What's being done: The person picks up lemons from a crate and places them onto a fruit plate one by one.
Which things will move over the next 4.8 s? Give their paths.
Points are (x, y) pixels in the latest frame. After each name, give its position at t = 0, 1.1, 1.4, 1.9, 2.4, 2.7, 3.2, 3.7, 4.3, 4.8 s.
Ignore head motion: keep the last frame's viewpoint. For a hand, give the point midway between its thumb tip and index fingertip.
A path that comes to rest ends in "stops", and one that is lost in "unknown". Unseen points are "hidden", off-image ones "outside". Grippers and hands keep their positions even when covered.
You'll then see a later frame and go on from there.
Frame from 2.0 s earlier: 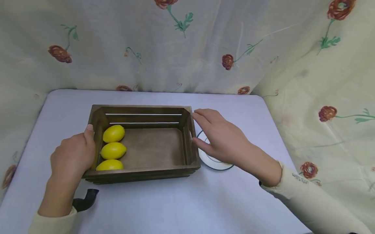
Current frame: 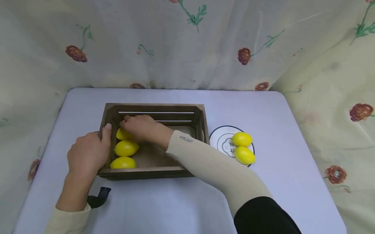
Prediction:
yellow lemon: (124, 133) (127, 134) (130, 133) (134, 136) (138, 138) (139, 138) (136, 134) (133, 133) (128, 136) (141, 144)
right hand: (136, 130) (136, 131) (140, 133) (147, 138) (148, 137) (149, 138) (145, 134) (141, 133) (138, 137) (152, 145)

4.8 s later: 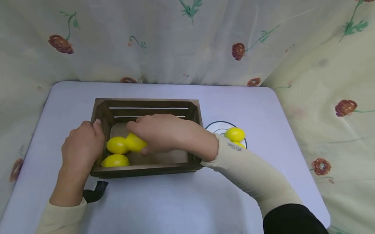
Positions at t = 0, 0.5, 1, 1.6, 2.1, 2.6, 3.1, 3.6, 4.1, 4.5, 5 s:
yellow lemon: (136, 142) (179, 149) (222, 154) (224, 131) (218, 132) (216, 132) (216, 132) (218, 132) stops
right hand: (146, 142) (183, 151) (220, 153) (223, 132) (219, 132) (217, 133) (217, 132) (219, 131) (223, 123) (211, 119) (185, 125)

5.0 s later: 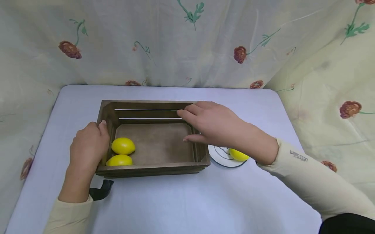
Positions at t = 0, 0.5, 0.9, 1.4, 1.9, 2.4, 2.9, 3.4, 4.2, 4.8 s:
right hand: (188, 126) (165, 138) (149, 138) (132, 135) (128, 142) (127, 142) (129, 142) (132, 141) (135, 142) (136, 143)

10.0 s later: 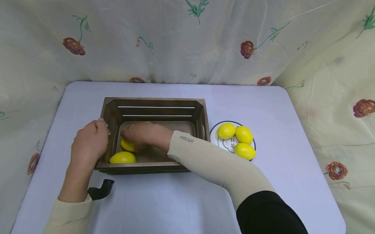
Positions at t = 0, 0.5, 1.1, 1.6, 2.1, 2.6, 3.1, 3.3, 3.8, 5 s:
yellow lemon: (129, 143) (128, 141) (129, 137) (139, 140) (167, 138) (218, 131) (234, 141) (232, 146) (228, 148) (228, 144)
right hand: (140, 142) (139, 139) (138, 135) (149, 140) (172, 140) (218, 134) (235, 139) (233, 145) (230, 147) (229, 142)

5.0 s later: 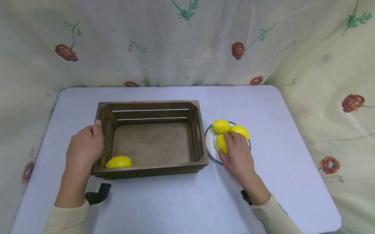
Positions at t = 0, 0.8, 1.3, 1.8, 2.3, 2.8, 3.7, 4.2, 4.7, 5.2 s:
right hand: (224, 141) (231, 124) (198, 118) (160, 128) (138, 140) (127, 146) (127, 157) (128, 158) stops

